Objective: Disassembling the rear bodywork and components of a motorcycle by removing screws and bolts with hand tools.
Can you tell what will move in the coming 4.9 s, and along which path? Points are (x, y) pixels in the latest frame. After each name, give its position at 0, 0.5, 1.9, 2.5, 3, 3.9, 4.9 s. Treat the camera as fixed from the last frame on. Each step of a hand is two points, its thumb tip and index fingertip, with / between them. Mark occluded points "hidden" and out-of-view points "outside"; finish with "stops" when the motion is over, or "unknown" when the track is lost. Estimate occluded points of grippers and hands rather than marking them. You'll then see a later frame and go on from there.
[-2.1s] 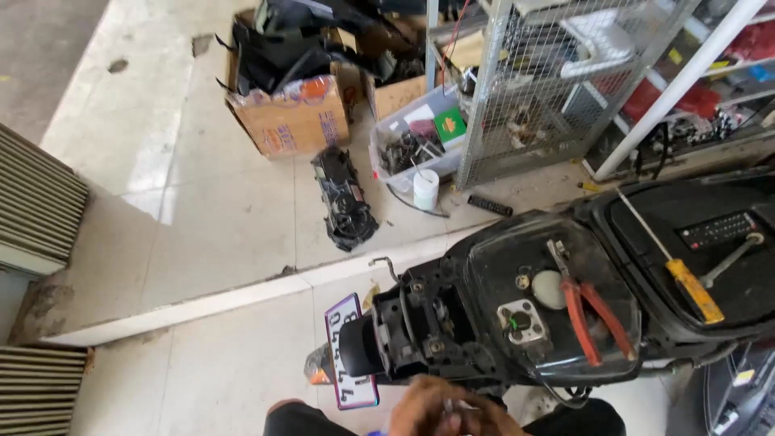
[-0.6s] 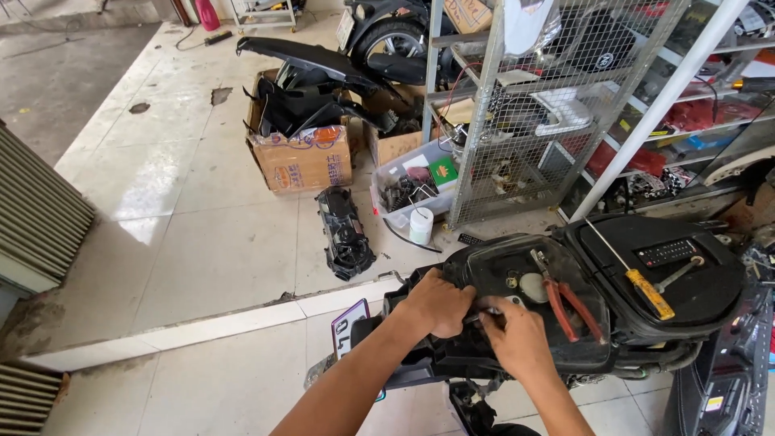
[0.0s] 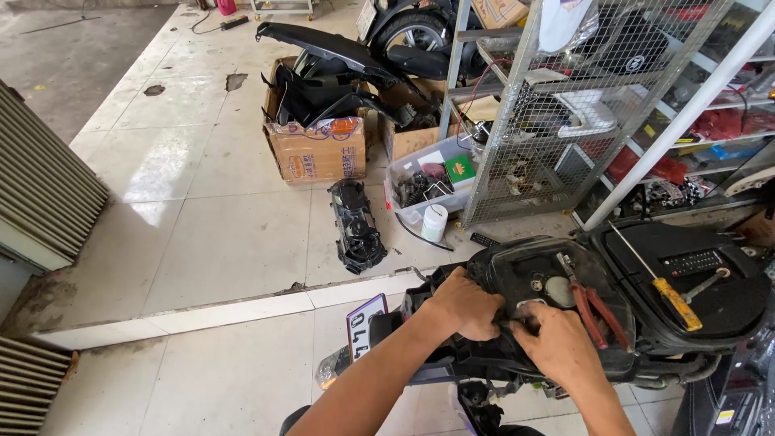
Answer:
left hand: (496, 329)/(483, 318) (502, 326)/(487, 308) (489, 321)/(489, 317) (487, 269)/(492, 272) (464, 390)/(481, 371) (460, 363)/(479, 386) (445, 369)/(482, 404)
right hand: (510, 325)/(512, 320) (512, 324)/(512, 316) (515, 331)/(521, 315) (507, 350)/(507, 297) (488, 376)/(471, 294) (494, 376)/(481, 299) (494, 365)/(481, 290)

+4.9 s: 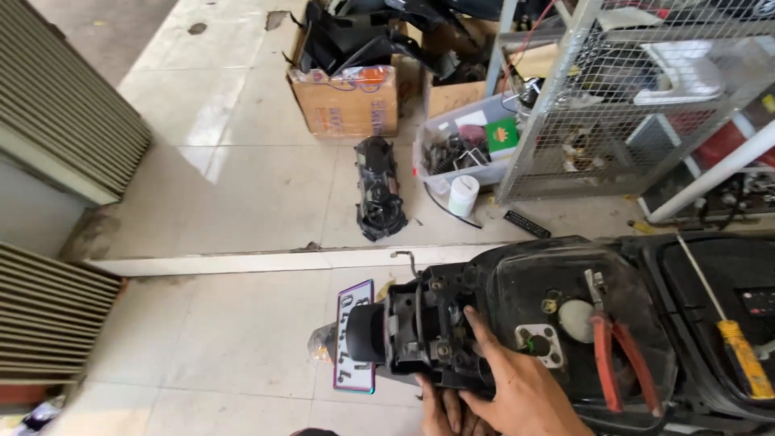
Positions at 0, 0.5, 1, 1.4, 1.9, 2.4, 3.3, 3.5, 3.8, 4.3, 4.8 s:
right hand: (464, 395)/(468, 302) (468, 402)/(476, 299) (467, 402)/(478, 300) (467, 400)/(472, 305) (466, 404)/(474, 303) (465, 403)/(469, 308) (470, 410)/(471, 314) (470, 413)/(471, 314) (472, 410)/(466, 319) (464, 406)/(465, 317) (469, 410)/(470, 318)

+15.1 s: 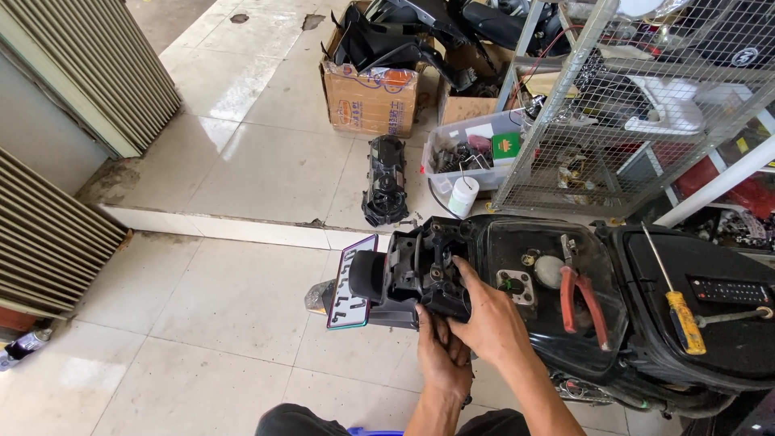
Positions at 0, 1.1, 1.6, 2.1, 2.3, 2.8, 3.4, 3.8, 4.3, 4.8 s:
right hand: (448, 323)/(458, 252) (447, 319)/(456, 254) (443, 323)/(460, 294) (446, 323)/(461, 293) (449, 321)/(464, 295) (452, 323)/(463, 292) stops

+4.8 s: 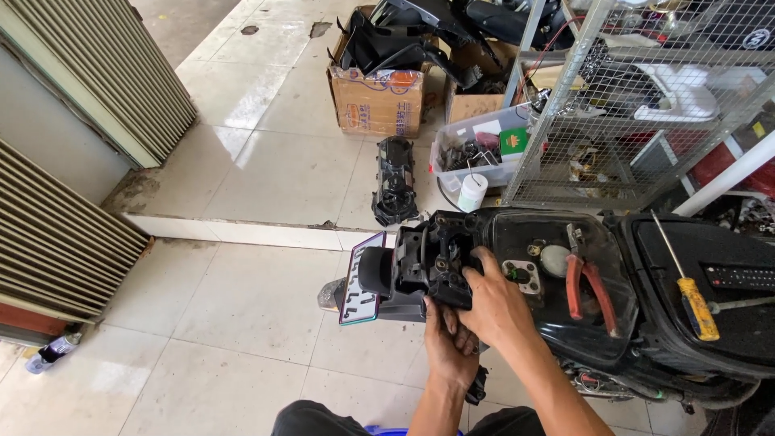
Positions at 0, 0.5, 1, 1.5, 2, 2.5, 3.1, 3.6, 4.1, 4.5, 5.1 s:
right hand: (455, 309)/(464, 279) (452, 311)/(463, 278) (450, 310)/(462, 277) (454, 306)/(457, 277) (457, 307)/(458, 269) (461, 310)/(464, 279) (459, 307)/(459, 283) (457, 307)/(458, 274) (456, 311)/(461, 262) (457, 310)/(462, 271) (467, 311)/(470, 291)

